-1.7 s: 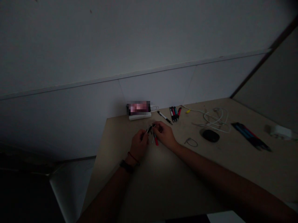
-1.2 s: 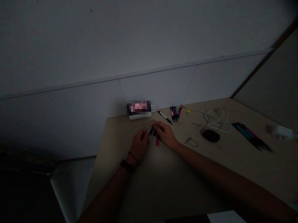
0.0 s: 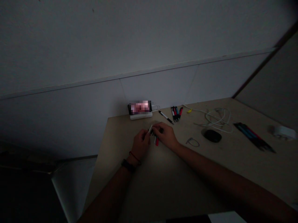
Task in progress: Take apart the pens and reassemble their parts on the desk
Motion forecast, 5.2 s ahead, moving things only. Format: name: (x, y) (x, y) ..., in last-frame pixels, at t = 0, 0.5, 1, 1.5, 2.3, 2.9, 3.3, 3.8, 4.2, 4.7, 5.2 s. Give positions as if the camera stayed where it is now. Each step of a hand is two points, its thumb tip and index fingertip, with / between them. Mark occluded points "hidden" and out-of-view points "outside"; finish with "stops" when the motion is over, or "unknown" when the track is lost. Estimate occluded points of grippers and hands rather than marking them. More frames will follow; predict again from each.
blue pen with black grip: hidden hidden hidden hidden (147, 132) (148, 129) (149, 129) (153, 129) (153, 131) (152, 131) (152, 128)
thin white pen refill: (150, 129) (151, 129) (155, 128) (164, 127) hidden hidden hidden hidden hidden hidden hidden
left hand: (149, 133)/(150, 138) (150, 133)/(150, 138) (152, 135)/(152, 138) (149, 131)/(150, 133) (144, 127)/(140, 129) (144, 127)/(141, 129) (145, 128)/(142, 129) (150, 131)/(151, 130) (149, 131)/(152, 136) (147, 130)/(150, 137) (150, 132)/(150, 131)
right hand: (153, 128)/(152, 129) (153, 126)/(153, 130) (156, 123)/(157, 129) (162, 119)/(163, 119) (157, 124)/(159, 133) (154, 125)/(158, 135) (154, 125)/(159, 135) (157, 123)/(160, 133) (157, 123)/(160, 134) (156, 124)/(160, 135) (158, 122)/(161, 132)

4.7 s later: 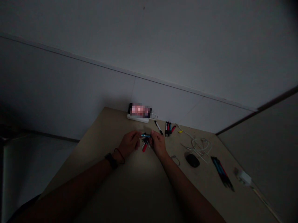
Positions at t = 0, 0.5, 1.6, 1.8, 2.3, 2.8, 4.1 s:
blue pen with black grip: (145, 136) (146, 133) (144, 133) (145, 133) (145, 133) (143, 133) (138, 132)
left hand: (142, 133)/(141, 141) (143, 135)/(142, 134) (142, 135)/(141, 133) (142, 134)/(141, 133) (141, 132)/(140, 133) (141, 131)/(140, 131) (135, 126)/(133, 129)
right hand: (152, 131)/(150, 142) (154, 129)/(152, 140) (153, 129)/(151, 140) (153, 129)/(151, 140) (152, 130)/(149, 141) (147, 134)/(145, 142) (146, 135)/(145, 140)

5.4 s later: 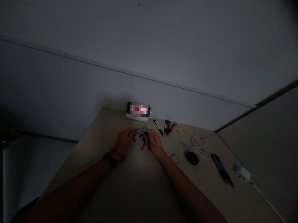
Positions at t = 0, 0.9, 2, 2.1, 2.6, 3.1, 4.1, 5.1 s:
blue pen with black grip: (141, 133) (142, 132) (145, 131) (146, 132) (148, 131) stops
left hand: (138, 129)/(135, 139) (137, 128)/(135, 138) (137, 128)/(134, 136) (138, 129)/(136, 133) (139, 131)/(136, 131) (141, 133)/(137, 131) (140, 130)/(138, 130) (139, 127)/(137, 129)
right hand: (149, 130)/(147, 139) (148, 132)/(147, 138) (149, 130)/(147, 140) (150, 129)/(148, 141) (151, 129)/(149, 135) (153, 128)/(151, 128) (144, 133)/(140, 140) (149, 131)/(145, 140)

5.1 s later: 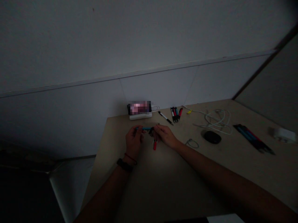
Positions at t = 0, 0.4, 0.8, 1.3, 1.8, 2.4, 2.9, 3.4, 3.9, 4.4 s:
left hand: (142, 126)/(143, 128) (148, 131)/(148, 130) (147, 130)/(146, 129) (147, 131)/(146, 130) (143, 128)/(143, 127) (130, 125)/(138, 128) (114, 126)/(128, 124) (110, 130)/(123, 124) (119, 123)/(135, 129) (129, 124)/(139, 132)
right hand: (153, 126)/(155, 137) (157, 121)/(160, 132) (158, 122)/(160, 114) (153, 128)/(151, 117) (153, 125)/(153, 125) (154, 129)/(154, 128) (146, 143)/(143, 143) (134, 163)/(129, 156) (137, 155)/(143, 167) (156, 126)/(159, 133)

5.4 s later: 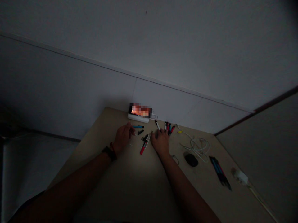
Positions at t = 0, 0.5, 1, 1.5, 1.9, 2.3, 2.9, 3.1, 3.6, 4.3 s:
white pen with black grip: (158, 126) (158, 128) (155, 129) (152, 128) (154, 129) (154, 130) (155, 130) (156, 128) (145, 127) (144, 130)
left hand: (130, 121)/(135, 132) (131, 122)/(135, 132) (132, 122)/(135, 132) (132, 122)/(135, 132) (133, 122)/(135, 133) (133, 122)/(136, 133) (133, 122)/(136, 133) (133, 122)/(136, 133) (136, 126)/(136, 127) (139, 130)/(136, 131)
right hand: (153, 134)/(156, 131) (152, 134)/(155, 132) (155, 133)/(154, 126) (151, 134)/(150, 131) (151, 135)/(150, 135) (151, 135)/(149, 135) (152, 135)/(150, 135) (155, 133)/(152, 133) (145, 137)/(143, 136) (153, 130)/(153, 133)

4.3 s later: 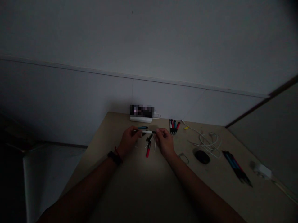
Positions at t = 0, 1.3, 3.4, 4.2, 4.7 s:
right hand: (156, 130)/(157, 133) (157, 128)/(156, 137) stops

